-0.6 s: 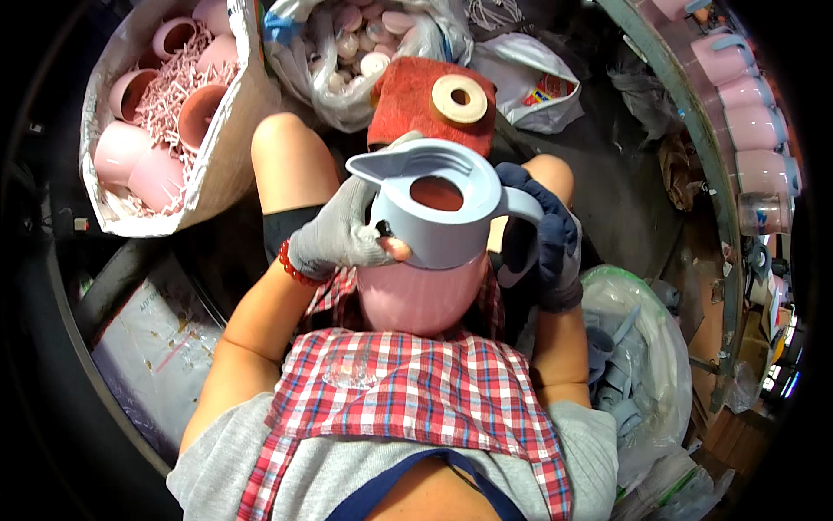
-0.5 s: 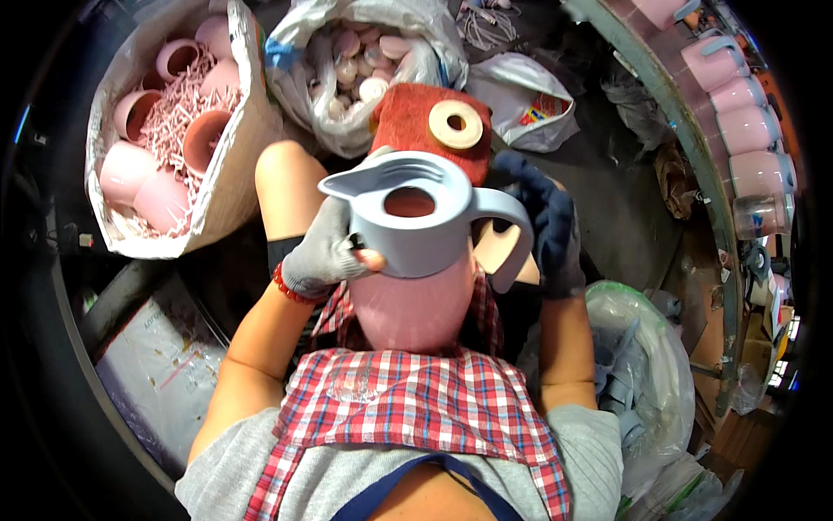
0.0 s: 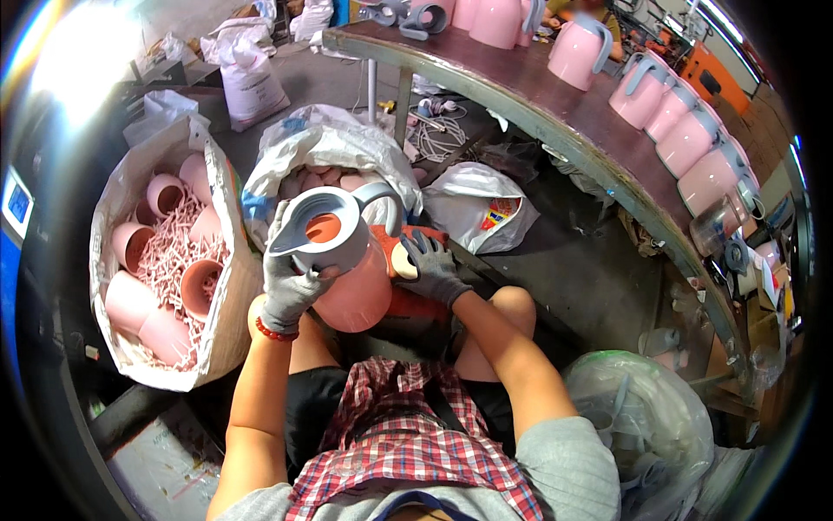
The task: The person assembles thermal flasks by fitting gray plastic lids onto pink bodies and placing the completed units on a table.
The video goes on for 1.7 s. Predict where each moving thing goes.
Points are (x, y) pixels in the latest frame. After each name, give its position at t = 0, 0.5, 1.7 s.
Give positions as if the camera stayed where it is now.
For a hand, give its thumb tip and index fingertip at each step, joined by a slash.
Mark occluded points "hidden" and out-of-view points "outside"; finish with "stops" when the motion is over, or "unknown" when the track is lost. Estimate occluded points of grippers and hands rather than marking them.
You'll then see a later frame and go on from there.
pink flask with gray lid: (341, 260) (381, 251) (364, 299)
round wooden block with hole: (409, 259) (469, 110) (419, 256)
left hand: (340, 272)/(302, 206) (391, 260)/(357, 197) (320, 288)/(333, 242)
right hand: (396, 283)/(404, 235) (478, 130)/(512, 68) (441, 200)/(438, 175)

